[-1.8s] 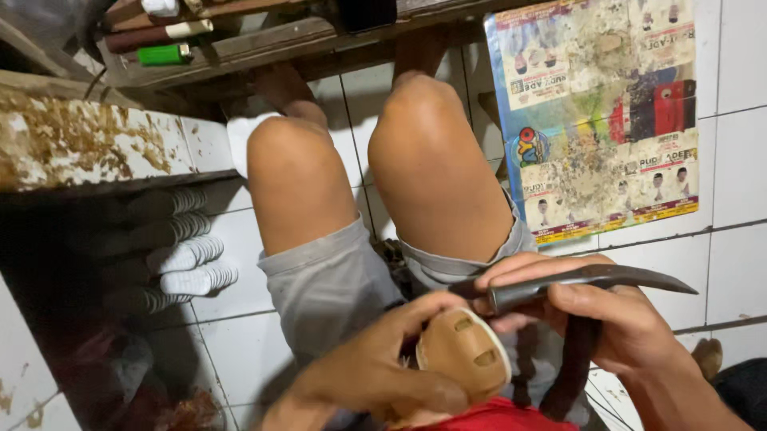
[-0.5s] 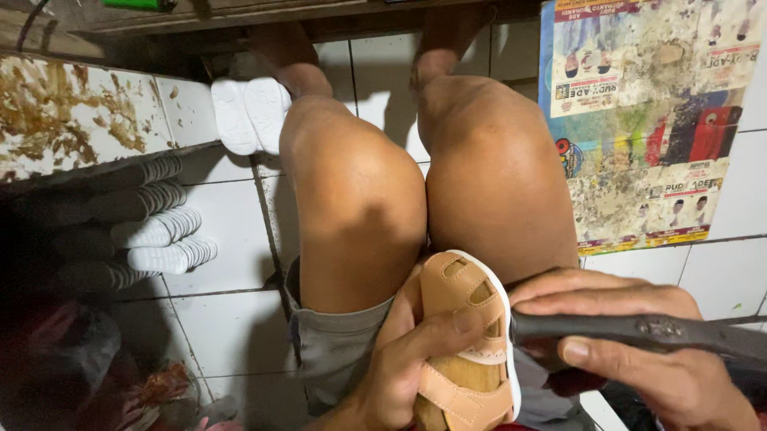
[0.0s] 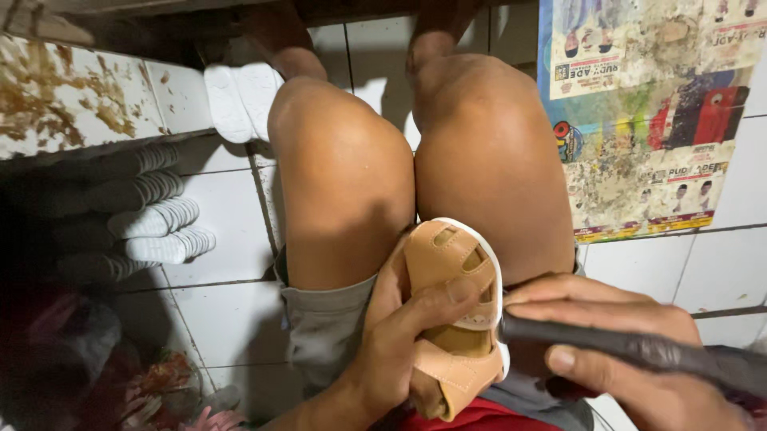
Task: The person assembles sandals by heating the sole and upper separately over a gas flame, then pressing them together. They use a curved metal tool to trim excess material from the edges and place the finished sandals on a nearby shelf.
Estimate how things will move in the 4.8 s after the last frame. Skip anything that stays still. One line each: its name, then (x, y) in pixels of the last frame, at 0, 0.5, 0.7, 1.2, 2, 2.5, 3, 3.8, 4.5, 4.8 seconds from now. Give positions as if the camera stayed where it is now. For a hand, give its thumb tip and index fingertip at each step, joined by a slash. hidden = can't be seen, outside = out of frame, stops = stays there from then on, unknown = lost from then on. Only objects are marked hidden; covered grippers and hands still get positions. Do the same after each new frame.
small tan sandal with white sole on a wooden last: (455, 318) (449, 310) (449, 306) (443, 297) (442, 305) (445, 305) (453, 309) (485, 308) (500, 369) (391, 241)
dark curved metal cobbler's hammer: (647, 356) (633, 374) (628, 382) (626, 344) (629, 336) (633, 305) (666, 297) (689, 291) (712, 213) (621, 298)
left hand: (462, 287)/(466, 255) (445, 270)/(462, 249) (459, 272)/(463, 246) (462, 281)/(454, 238) (455, 278)/(456, 242) (458, 283)/(461, 250) (484, 314)/(464, 260) (515, 354)/(509, 317) (467, 410)/(420, 254) (408, 250)/(326, 155)
right hand: (560, 360)/(524, 324) (567, 370)/(519, 333) (548, 363)/(517, 325) (533, 337)/(508, 300) (557, 333)/(527, 297) (560, 297)/(519, 260) (580, 317)/(534, 278) (605, 321)/(548, 293) (672, 237)/(581, 224) (604, 291)/(546, 249)

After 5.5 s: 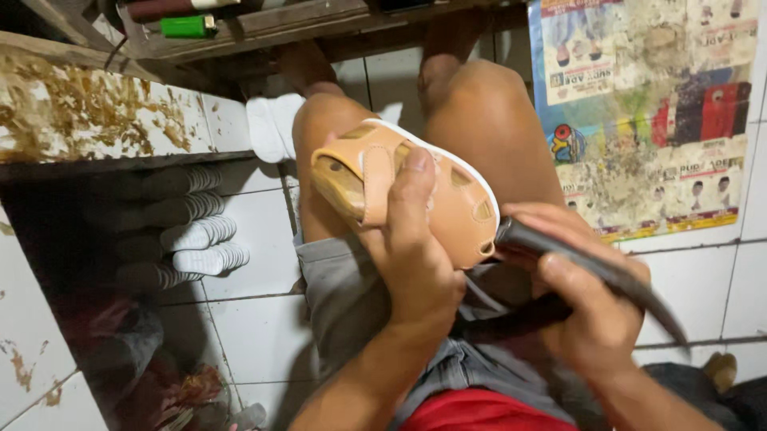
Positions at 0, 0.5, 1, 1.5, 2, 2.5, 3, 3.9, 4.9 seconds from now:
small tan sandal with white sole on a wooden last: (405, 192) (407, 186) (401, 208) (415, 208) (432, 216) (431, 247) (432, 243) (433, 246) (480, 260)
dark curved metal cobbler's hammer: (593, 275) (577, 310) (603, 277) (603, 250) (620, 231) (614, 271) (597, 236) (599, 255) (633, 185)
left hand: (411, 165)/(344, 132) (407, 158)/(354, 125) (432, 208)/(337, 160) (455, 218)/(367, 159) (482, 243)/(392, 152) (401, 229)/(409, 171) (429, 239)/(433, 181) (438, 239)/(440, 180) (549, 348)/(490, 184)
right hand: (542, 257)/(517, 220) (546, 282)/(517, 235) (539, 285)/(510, 256) (564, 254)/(522, 234) (551, 267)/(519, 243) (559, 283)/(524, 262) (533, 272)/(505, 245) (534, 280)/(506, 253) (601, 165)/(606, 136)

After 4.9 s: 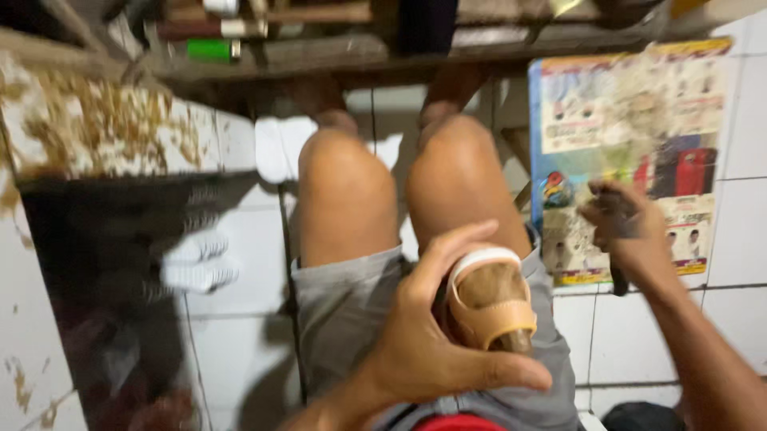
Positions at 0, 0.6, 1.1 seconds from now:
small tan sandal with white sole on a wooden last: (491, 302) (549, 293) (537, 350)
dark curved metal cobbler's hammer: (617, 233) (659, 260) (659, 260)
left hand: (556, 390)/(499, 231) (609, 374)/(548, 199) outside/(585, 308)
right hand: (588, 212)/(594, 186) (533, 347)/(587, 272) (535, 410)/(544, 265)

